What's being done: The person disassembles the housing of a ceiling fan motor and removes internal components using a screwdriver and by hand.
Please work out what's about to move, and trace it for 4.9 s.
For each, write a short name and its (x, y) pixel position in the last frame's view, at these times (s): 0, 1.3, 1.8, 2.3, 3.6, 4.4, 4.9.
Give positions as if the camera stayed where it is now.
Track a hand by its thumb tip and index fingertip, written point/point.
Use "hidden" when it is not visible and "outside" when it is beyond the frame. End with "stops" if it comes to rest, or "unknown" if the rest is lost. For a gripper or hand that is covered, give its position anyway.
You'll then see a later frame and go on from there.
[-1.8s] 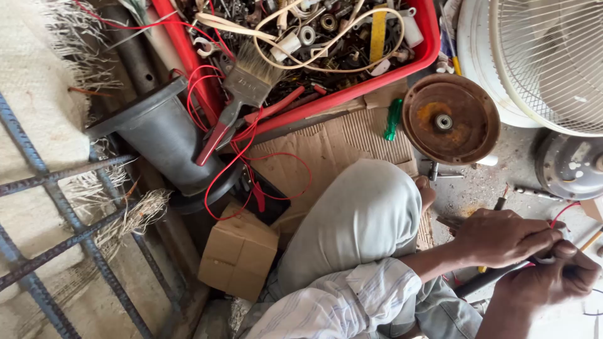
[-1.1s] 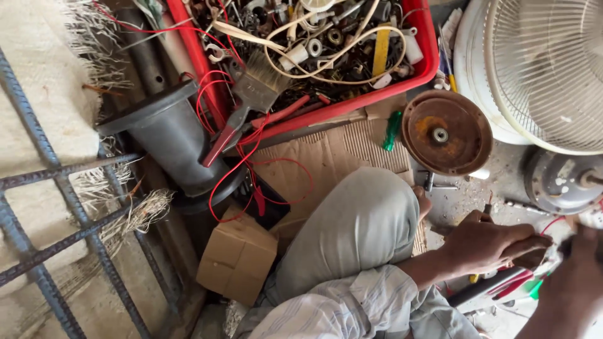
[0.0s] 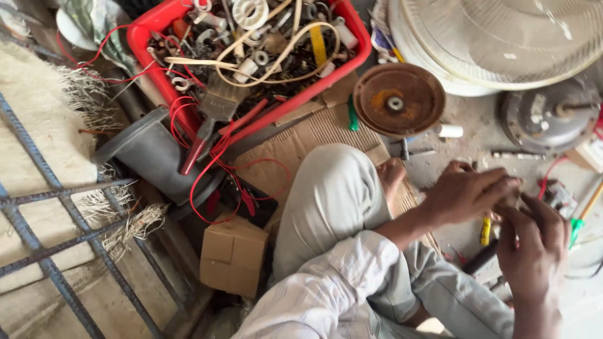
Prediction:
small brown piece of sandpaper: (509, 198) hidden hidden hidden (522, 245) hidden hidden
left hand: (510, 191)/(510, 184) (490, 238)/(537, 220) (497, 238)/(542, 222) (500, 235)/(544, 217) (494, 245)/(527, 219) (491, 235)/(532, 223) (490, 234)/(530, 218)
right hand: (513, 220)/(506, 213) (512, 253)/(521, 243) (509, 247)/(510, 242) (497, 247)/(498, 235) (524, 254)/(526, 249) (494, 258)/(496, 241) (502, 258)/(507, 249)

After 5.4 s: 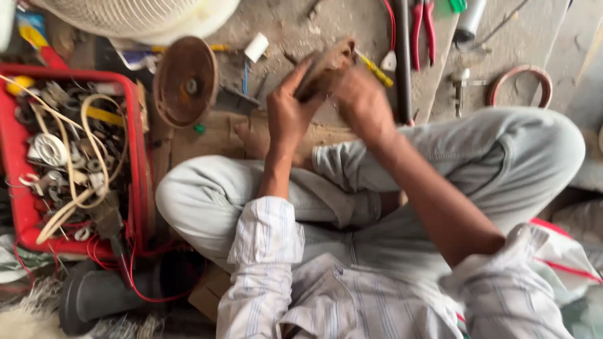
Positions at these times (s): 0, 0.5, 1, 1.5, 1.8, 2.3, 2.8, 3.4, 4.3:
left hand: (327, 90)/(319, 50) (326, 85)/(313, 51) (325, 96)/(312, 63) (331, 92)/(312, 60) (331, 90)/(317, 52) (325, 91)/(315, 56) (327, 95)/(313, 63) (325, 87)/(312, 55) (322, 96)/(311, 71)
right hand: (347, 96)/(331, 86) (357, 85)/(345, 73) (362, 79)/(352, 64) (363, 68)/(361, 62) (348, 79)/(327, 76) (348, 91)/(330, 80) (364, 80)/(345, 59) (349, 94)/(329, 77) (362, 78)/(349, 63)

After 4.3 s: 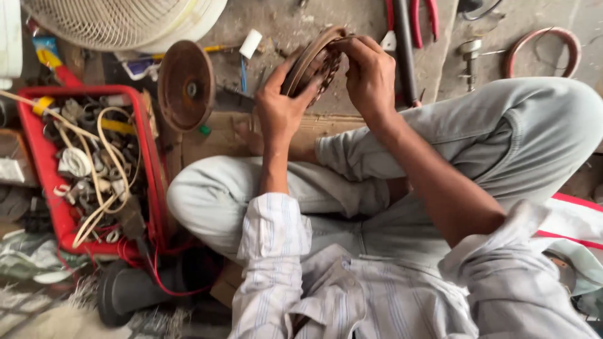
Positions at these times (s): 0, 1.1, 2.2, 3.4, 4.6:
small brown piece of sandpaper: (341, 41) (352, 43) hidden (325, 64) hidden
left hand: (311, 85)/(296, 60) (310, 83)/(292, 51) (311, 88)/(294, 52) (316, 88)/(296, 76) (314, 80)/(294, 65)
right hand: (352, 60)/(336, 46) (354, 54)/(361, 27) (331, 92)/(304, 87) (331, 70)/(321, 63) (329, 81)/(306, 73)

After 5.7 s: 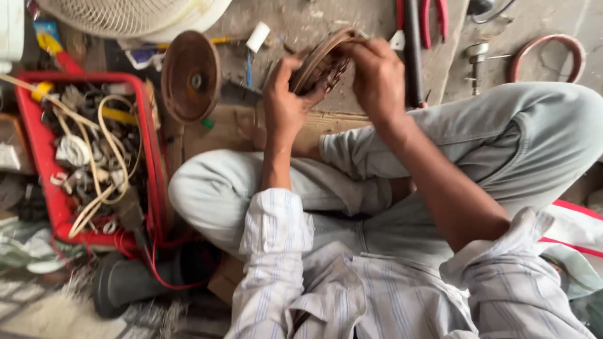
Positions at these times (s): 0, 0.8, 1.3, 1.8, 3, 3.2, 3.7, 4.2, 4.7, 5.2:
small brown piece of sandpaper: hidden hidden (371, 40) (357, 36) hidden hidden hidden hidden hidden hidden
left hand: (321, 87)/(301, 71) (325, 82)/(305, 61) (327, 74)/(301, 56) (323, 76)/(301, 58) (322, 86)/(307, 50) (322, 86)/(309, 50) (324, 85)/(308, 51) (323, 85)/(310, 48) (323, 87)/(308, 47) (321, 81)/(311, 45)
right hand: (358, 76)/(343, 67) (345, 88)/(337, 74) (378, 39)/(366, 28) (358, 41)/(354, 35) (349, 80)/(333, 72) (345, 74)/(330, 61) (348, 76)/(333, 64) (351, 73)/(329, 62) (352, 71)/(341, 66) (341, 87)/(322, 77)

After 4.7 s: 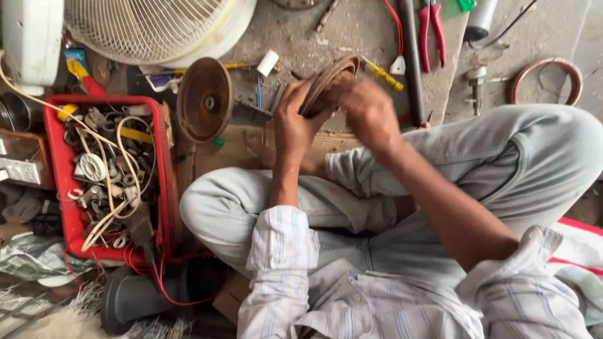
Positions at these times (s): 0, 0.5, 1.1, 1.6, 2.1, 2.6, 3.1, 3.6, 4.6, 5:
left hand: (333, 108)/(319, 72) (330, 103)/(321, 71) (329, 108)/(315, 79) (334, 106)/(320, 75) (339, 102)/(317, 82) (333, 103)/(317, 73) (329, 99)/(319, 67) (324, 94)/(319, 65) (333, 97)/(323, 69) (332, 105)/(318, 77)
right hand: (361, 93)/(350, 89) (349, 108)/(332, 99) (357, 104)/(343, 96) (373, 86)/(358, 75) (360, 76)/(359, 66) (354, 99)/(334, 87) (349, 104)/(330, 94) (343, 107)/(328, 96) (347, 110)/(328, 103) (350, 111)/(340, 100)

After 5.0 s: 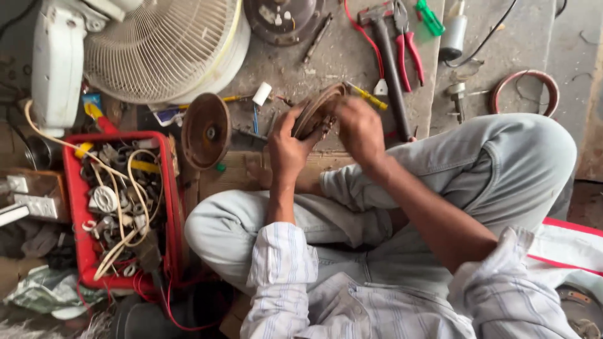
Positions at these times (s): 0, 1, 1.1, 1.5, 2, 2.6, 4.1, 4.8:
small brown piece of sandpaper: hidden hidden (358, 92) (345, 95) hidden hidden hidden hidden
right hand: (338, 133)/(327, 124) (359, 104)/(346, 95) (364, 87)/(355, 81) (344, 98)/(347, 94) (329, 121)/(311, 112) (332, 136)/(317, 128) (331, 138)/(319, 129) (342, 128)/(333, 117)

